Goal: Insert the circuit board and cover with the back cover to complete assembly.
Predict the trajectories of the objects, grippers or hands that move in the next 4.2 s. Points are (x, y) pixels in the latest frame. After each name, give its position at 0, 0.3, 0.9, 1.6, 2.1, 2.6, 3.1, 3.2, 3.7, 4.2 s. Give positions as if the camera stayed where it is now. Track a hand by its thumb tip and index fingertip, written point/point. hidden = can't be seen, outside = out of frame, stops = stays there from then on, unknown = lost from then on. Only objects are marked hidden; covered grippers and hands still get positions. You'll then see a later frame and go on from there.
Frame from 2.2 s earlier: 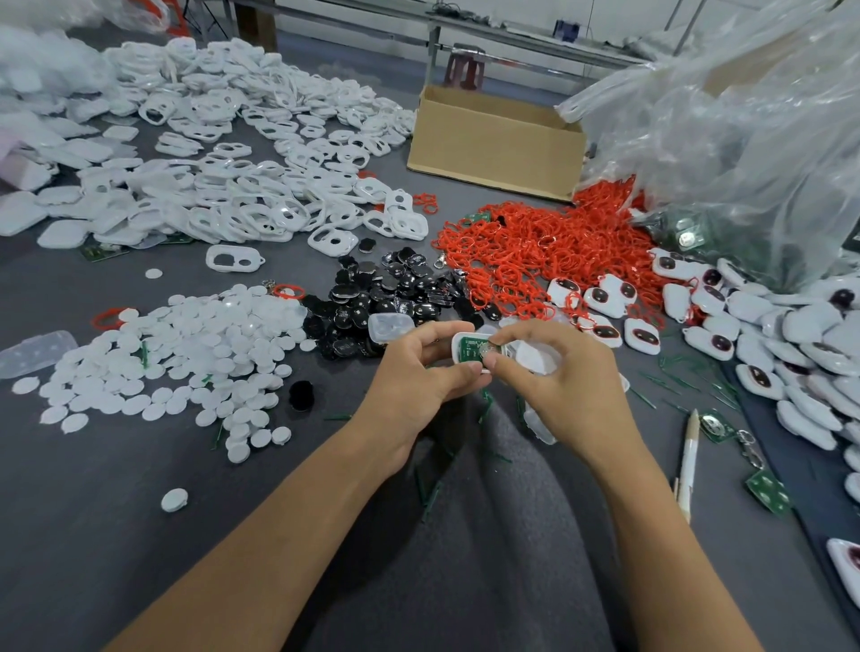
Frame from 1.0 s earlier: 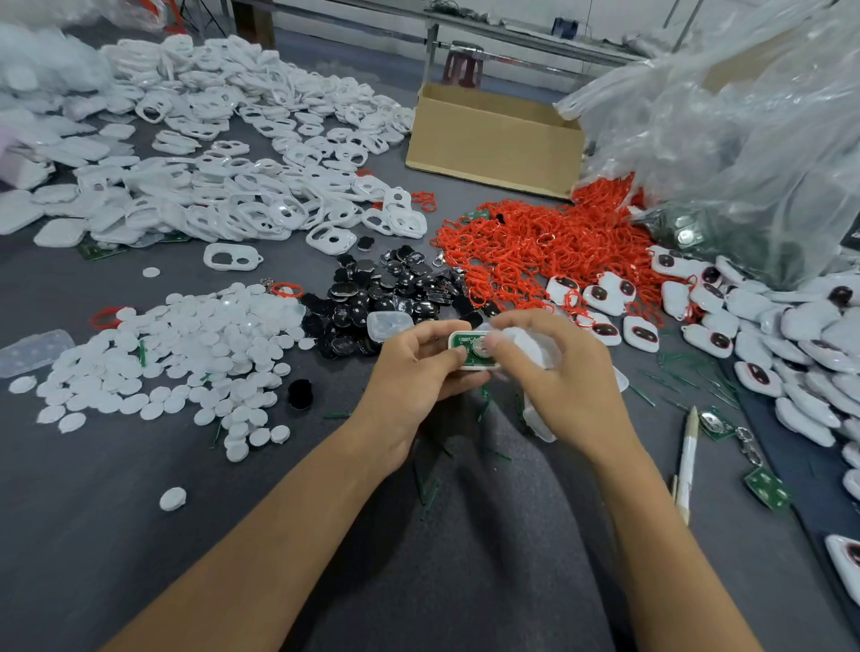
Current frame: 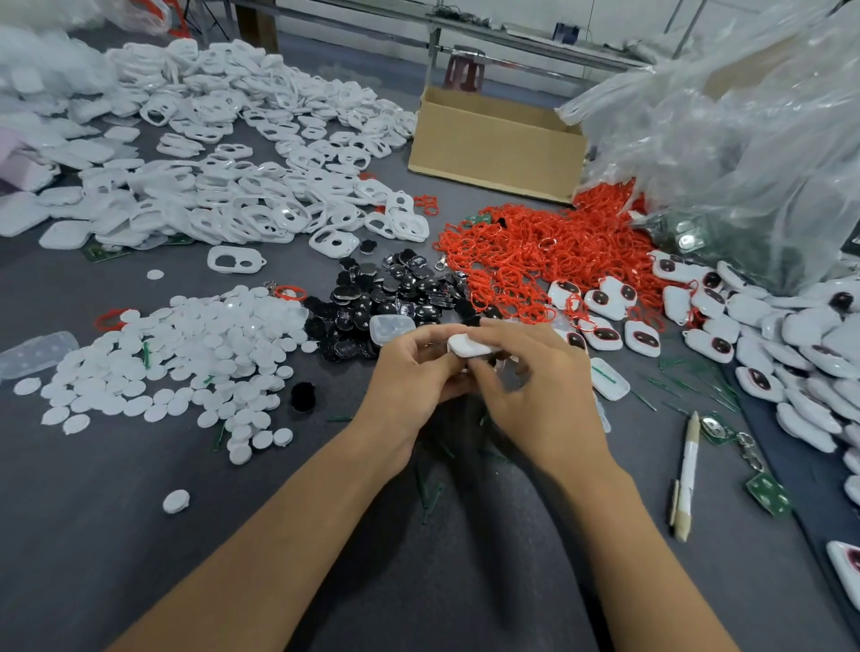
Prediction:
white shell with dark button: (470, 354) (465, 351) (474, 357) (480, 359) (490, 362) (482, 355) (462, 338) (467, 344) (477, 354) (484, 351)
white back cover: (472, 345) (468, 340) (476, 352) (482, 352) (490, 358) (482, 353) hidden hidden hidden hidden
left hand: (467, 353)/(475, 334) (464, 362)/(474, 330) (462, 336)/(480, 334) (480, 367)/(489, 337) (487, 353)/(501, 333) (477, 340)/(491, 326) (449, 331)/(452, 302) (449, 331)/(452, 298) (462, 335)/(466, 300) (465, 332)/(476, 300)
right hand: (477, 359)/(469, 330) (481, 359)/(472, 328) (479, 365)/(478, 315) (483, 364)/(478, 322) (499, 348)/(495, 342) (491, 345)/(485, 332) (475, 354)/(472, 333) (477, 354)/(486, 318) (470, 365)/(462, 340) (482, 360)/(471, 336)

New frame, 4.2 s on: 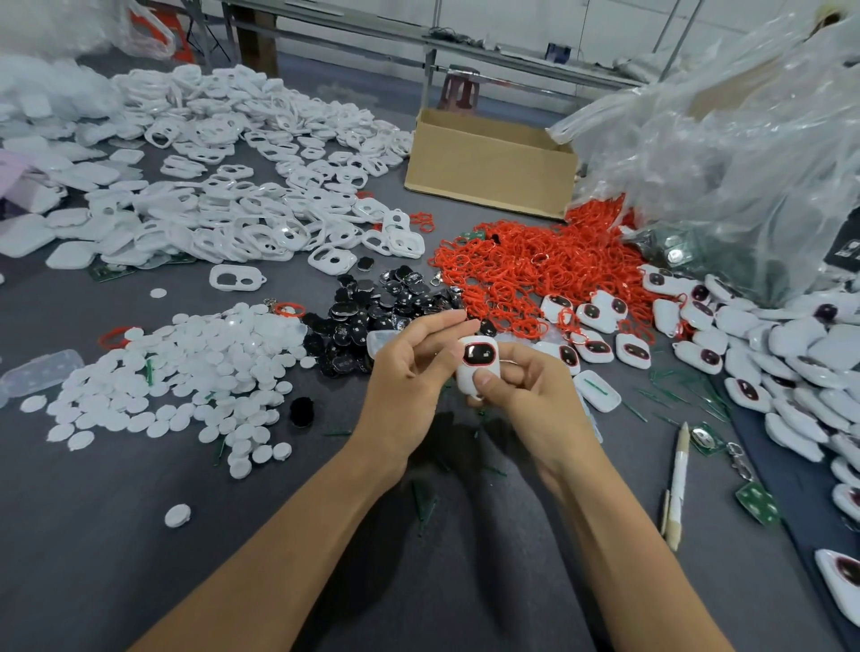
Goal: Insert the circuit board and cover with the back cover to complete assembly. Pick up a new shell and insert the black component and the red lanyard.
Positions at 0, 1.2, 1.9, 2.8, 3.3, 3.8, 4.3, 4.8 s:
red lanyard loop: hidden hidden hidden hidden (515, 335) (496, 353) (497, 363) (487, 352)
left hand: (458, 346)/(468, 316) (446, 342)/(455, 325) (336, 263)/(331, 272) (492, 381)/(473, 341) (475, 365)/(481, 368) (485, 366)/(479, 345) (484, 367)/(494, 367) (488, 355)/(493, 345)
right hand: (475, 373)/(465, 350) (525, 358)/(513, 345) (526, 369)/(513, 359) (540, 331)/(526, 311) (523, 331)/(517, 325) (494, 355)/(499, 351) (489, 366)/(501, 365) (489, 356)/(492, 351)

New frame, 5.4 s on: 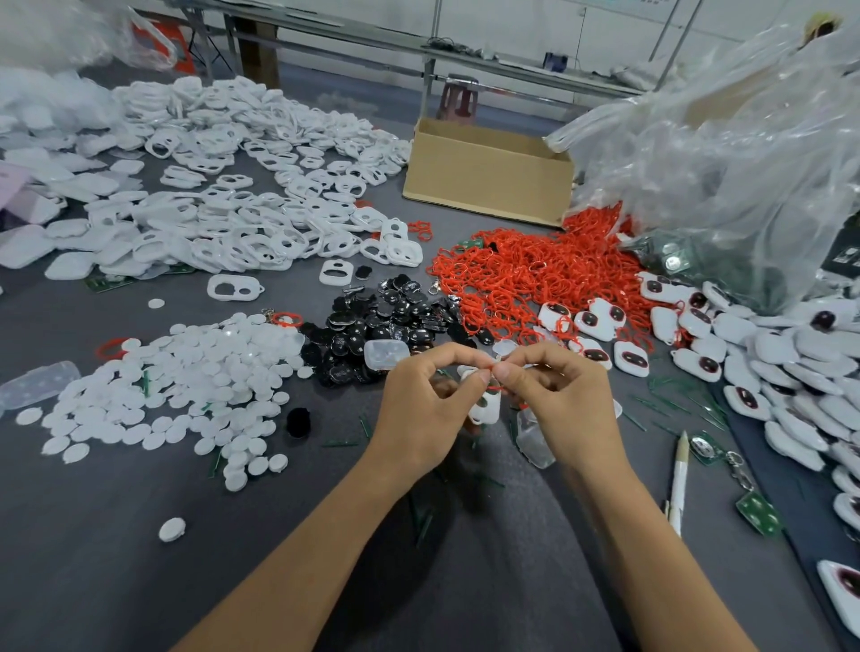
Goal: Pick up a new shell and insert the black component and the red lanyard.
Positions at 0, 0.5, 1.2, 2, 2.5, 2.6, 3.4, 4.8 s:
white front shell with cutouts: (481, 398) (483, 394) (487, 394) (487, 391) (487, 392) (488, 393) (476, 392) (475, 358)
red lanyard loop: (493, 376) (495, 358) (502, 359) (491, 376) (494, 376) (493, 377) (480, 378) (471, 354)
left hand: (487, 371)/(495, 368) (488, 365)/(491, 364) (494, 371)/(499, 366) (499, 393)/(509, 374) (482, 367)/(507, 375) (483, 370)/(507, 375) (478, 367)/(499, 369) (483, 381)/(472, 332)
right hand: (492, 368)/(501, 371) (494, 370)/(497, 366) (505, 360)/(515, 354) (505, 367)/(498, 361) (512, 365)/(500, 360) (510, 365)/(499, 361) (493, 366)/(483, 356) (484, 349)/(471, 364)

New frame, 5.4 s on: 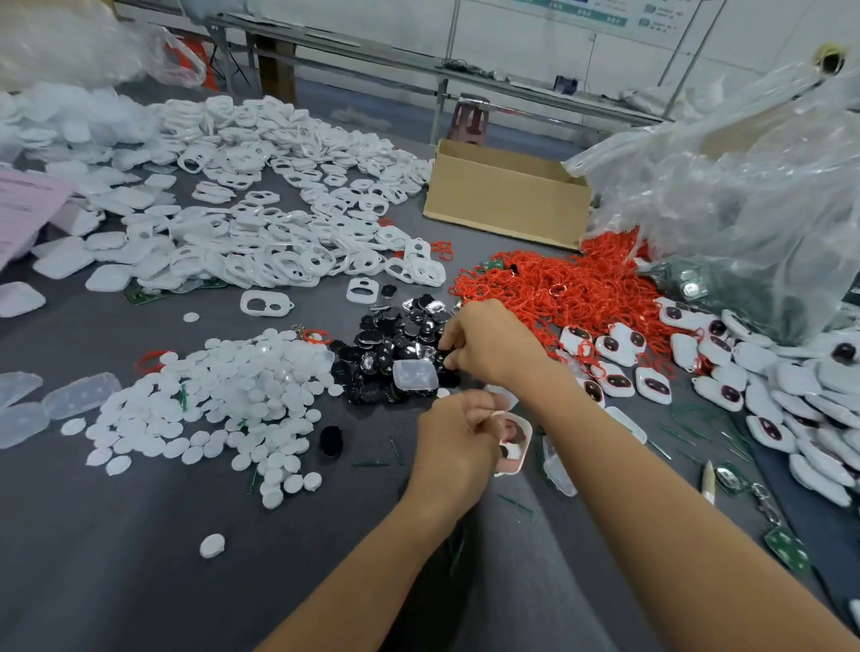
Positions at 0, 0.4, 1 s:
white front shell with cutouts: (508, 442) (482, 409) (491, 394)
red lanyard loop: (509, 430) (479, 397) (494, 381)
left hand: (498, 430)/(508, 412) (473, 393)/(484, 382) (491, 388)/(498, 376)
right hand: (447, 362)/(439, 349) (506, 357)/(491, 343) (509, 385)/(508, 377)

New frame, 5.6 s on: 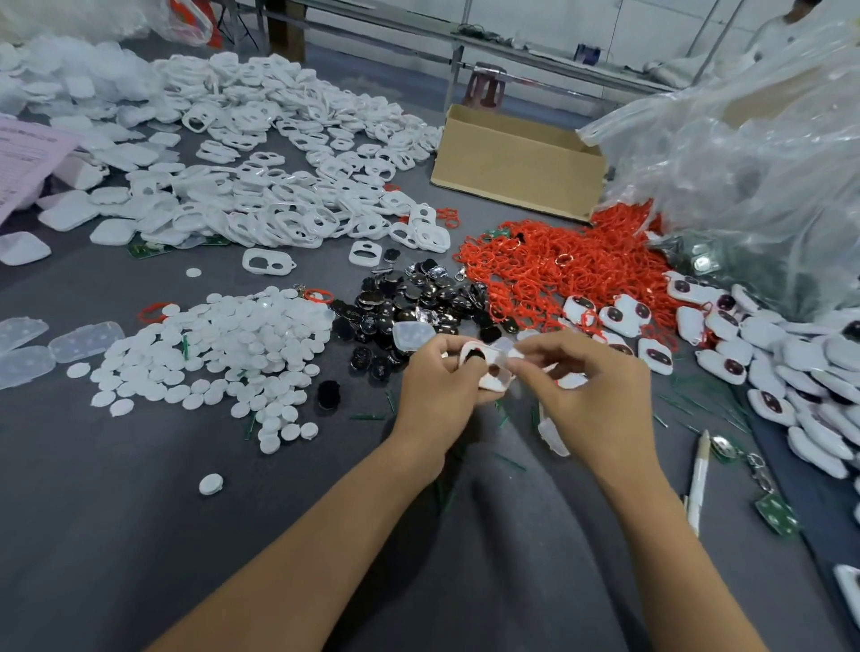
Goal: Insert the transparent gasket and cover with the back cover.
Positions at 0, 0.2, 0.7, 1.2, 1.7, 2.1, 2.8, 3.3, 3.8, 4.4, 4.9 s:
white front shell with cutouts: (484, 366) (486, 368) (487, 375) (487, 376) (483, 372) (483, 371) (484, 373) (485, 373) (486, 373) (518, 384) (515, 382)
black oval button: (474, 356) (477, 359) (478, 365) (477, 367) (471, 365) (469, 364) (471, 365) (473, 365) (473, 362) (507, 381) (504, 379)
small white round button: (515, 355) (506, 369) (502, 374) (498, 378) (497, 376) (496, 376) (497, 378) (498, 378) (498, 379) hidden hidden
transparent gasket: hidden hidden hidden hidden hidden hidden (564, 405) (546, 358) (535, 361) (540, 363) (515, 380)
left hand: (472, 367)/(482, 361) (479, 368)/(485, 359) (493, 375)/(502, 365) (495, 370)/(504, 361) (484, 379)/(498, 361) (482, 374)/(495, 361) (483, 375)/(496, 362) (485, 373)/(495, 360) (485, 368)/(496, 359) (529, 425)/(530, 366) (528, 419)/(525, 367)
right hand: (509, 359)/(512, 345) (495, 378)/(503, 364) (497, 384)/(498, 376) (497, 373)/(493, 379) (606, 356)/(576, 344) (599, 388)/(590, 380) (568, 402)/(584, 402) (574, 357)/(560, 356) (538, 376)/(545, 354) (540, 364)/(555, 357) (514, 368)/(537, 350)

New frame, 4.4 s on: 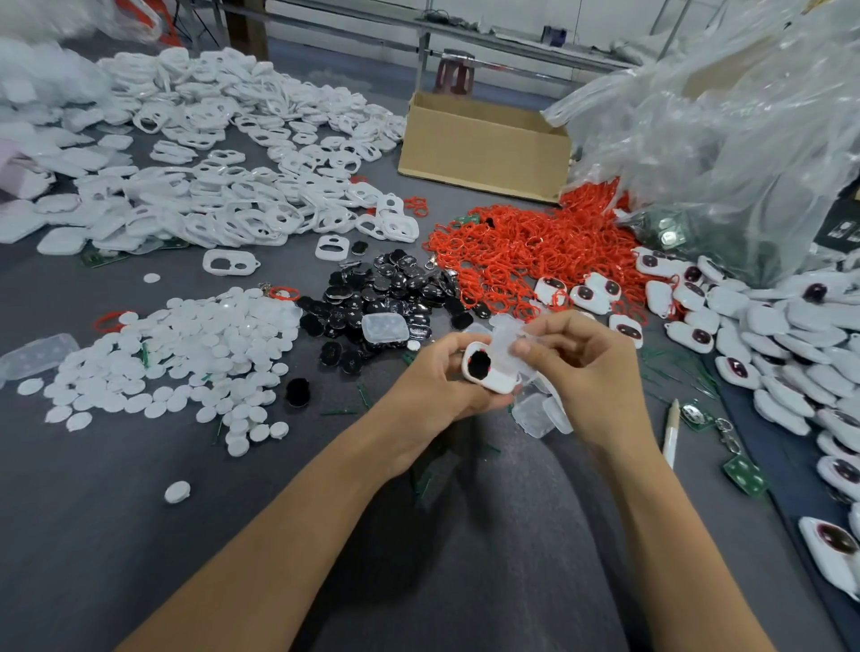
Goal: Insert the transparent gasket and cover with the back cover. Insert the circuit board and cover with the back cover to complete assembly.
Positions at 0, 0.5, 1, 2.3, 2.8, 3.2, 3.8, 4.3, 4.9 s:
white front shell with cutouts: (489, 367) (487, 365) (487, 365) (467, 354) (473, 338) (464, 340) (461, 339) (458, 340) (459, 347)
black oval button: (478, 364) (476, 362) (476, 362) (456, 352) (460, 335) (452, 339) (448, 337) (446, 339) hidden
transparent gasket: (508, 344) (485, 363) (486, 363) (466, 352) (471, 337) (462, 340) (459, 339) (455, 340) (457, 348)
green circuit board: (744, 475) (744, 475) (744, 475) (744, 475) (744, 475) (744, 475) (747, 467) (487, 312) (476, 342)
left hand: (502, 406)/(500, 348) (501, 401)/(496, 349) (501, 400)/(496, 350) (477, 368)/(480, 332) (474, 347)/(476, 322) (467, 354)/(465, 319) (466, 356)/(462, 319) (464, 357)/(457, 321) (475, 366)/(468, 334)
right hand: (509, 345)/(521, 336) (483, 351)/(504, 331) (482, 357)/(504, 340) (509, 377)/(470, 335) (534, 370)/(495, 314) (569, 362)/(538, 326) (711, 480)/(740, 453) (485, 338)/(476, 299) (485, 365)/(457, 341)

